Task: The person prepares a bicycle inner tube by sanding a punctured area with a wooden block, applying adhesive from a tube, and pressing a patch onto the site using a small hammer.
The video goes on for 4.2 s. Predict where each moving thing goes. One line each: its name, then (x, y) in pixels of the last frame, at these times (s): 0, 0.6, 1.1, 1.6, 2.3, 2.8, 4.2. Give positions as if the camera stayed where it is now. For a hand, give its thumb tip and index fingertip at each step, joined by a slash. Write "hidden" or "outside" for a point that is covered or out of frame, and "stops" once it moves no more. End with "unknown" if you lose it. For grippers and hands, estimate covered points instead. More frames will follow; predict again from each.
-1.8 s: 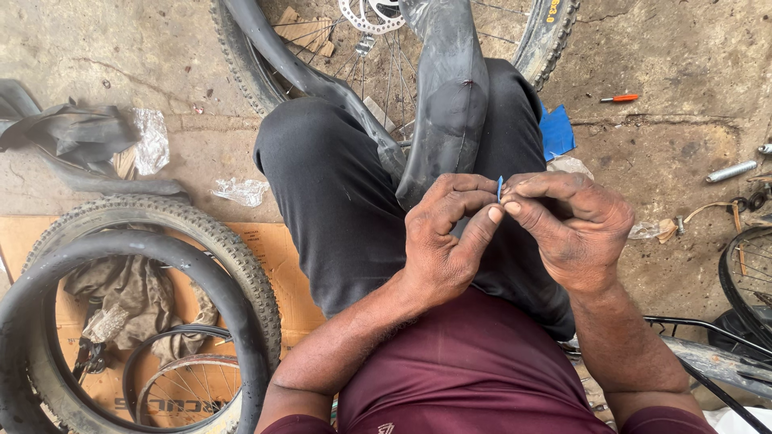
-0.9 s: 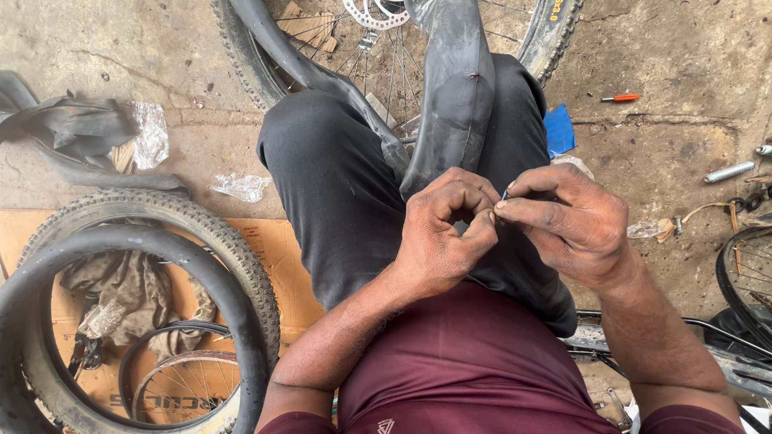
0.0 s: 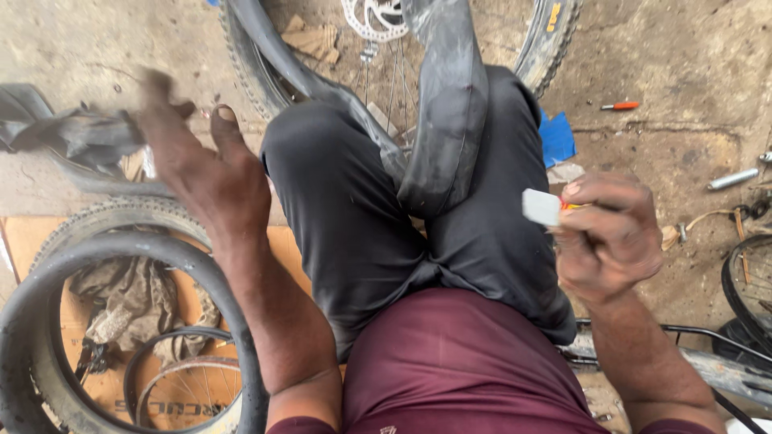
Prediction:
black rubber inner tube: (450, 108) (455, 110) (448, 133) (435, 126) (435, 127) (444, 127) (460, 77)
small tire repair patch: (542, 207) (558, 180) (517, 170) (466, 169) (457, 168) (458, 170) (454, 109)
left hand: (231, 103)/(211, 84) (473, 173)/(448, 126) (476, 224)/(462, 171) (474, 226)/(463, 173) (476, 225)/(463, 173) (478, 226)/(466, 185) (466, 100)/(470, 83)
right hand: (548, 235)/(566, 231) (576, 183)/(580, 175) (540, 188)/(534, 181) (496, 168)/(490, 161) (478, 166)/(479, 158) (453, 153)/(492, 92) (430, 120)/(432, 132)

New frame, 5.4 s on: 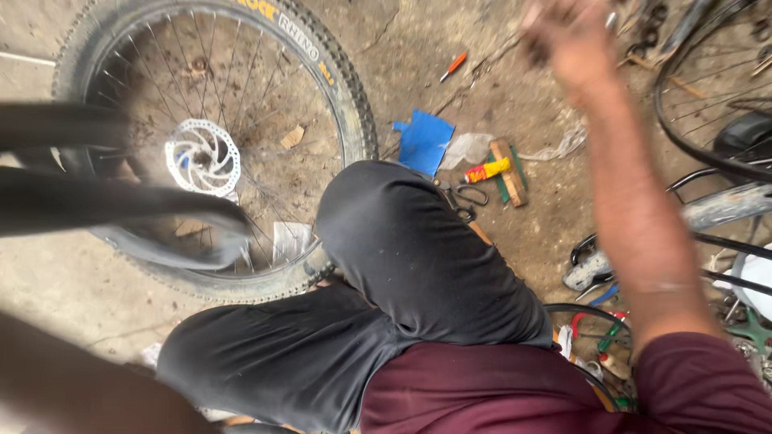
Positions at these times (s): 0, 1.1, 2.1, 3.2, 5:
black rubber inner tube: (72, 199) (346, 117) (375, 109) (372, 97) (435, 59)
small tire repair patch: hidden hidden (393, 115) (391, 116) (419, 56)
left hand: (99, 105)/(76, 93) (370, 136)/(363, 133) (399, 121)/(393, 120) (379, 96)/(378, 104) (422, 114)/(422, 62)
right hand: (512, 34)/(514, 41) (456, 125)/(457, 115) (417, 122)/(428, 100) (412, 122)/(408, 118) outside

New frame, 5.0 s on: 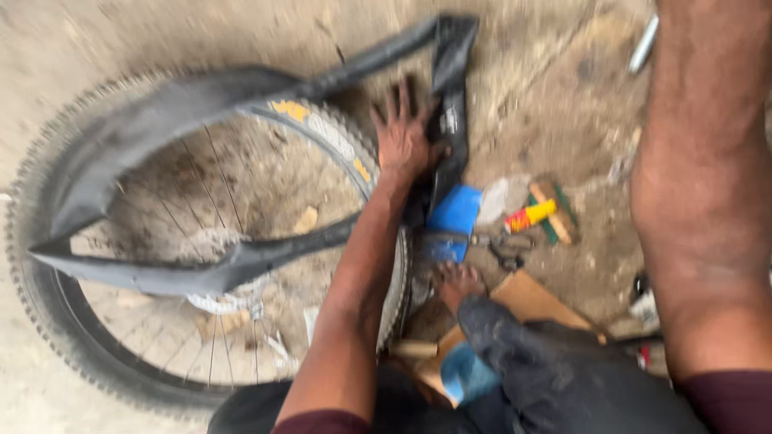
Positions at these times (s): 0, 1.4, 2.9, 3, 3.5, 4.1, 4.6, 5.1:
small metal hammer: hidden (478, 159) (489, 159) (478, 148) stops
right hand: outside (490, 193)/(494, 167) (495, 185)/(501, 165) (495, 186)/(500, 172) (488, 178)/(495, 167) (490, 182)/(496, 162) (488, 185)/(495, 167) (496, 179)/(500, 161)

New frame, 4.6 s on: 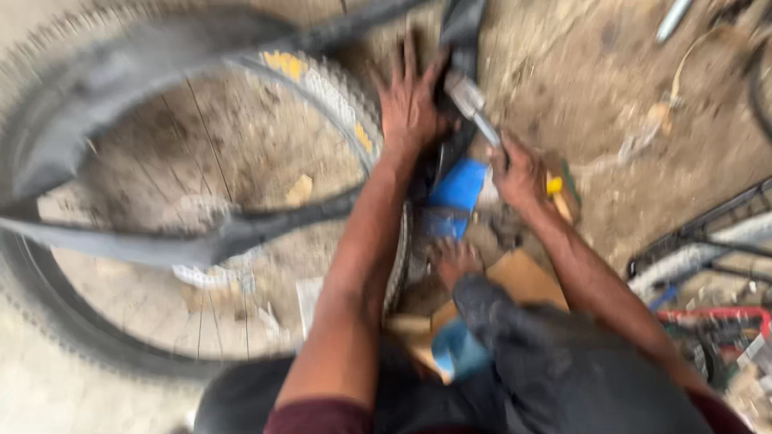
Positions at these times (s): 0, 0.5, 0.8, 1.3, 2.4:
small metal hammer: (482, 122) (484, 118) (487, 128) (502, 125) (494, 118)
left hand: (459, 137)/(446, 58) (458, 133)/(444, 55) (458, 125)/(444, 46) (456, 122)/(442, 42) (456, 131)/(444, 53)
right hand: (491, 158)/(499, 140) (500, 152)/(505, 133) (498, 149)/(504, 131) (507, 154)/(511, 141) (512, 148)/(516, 137)

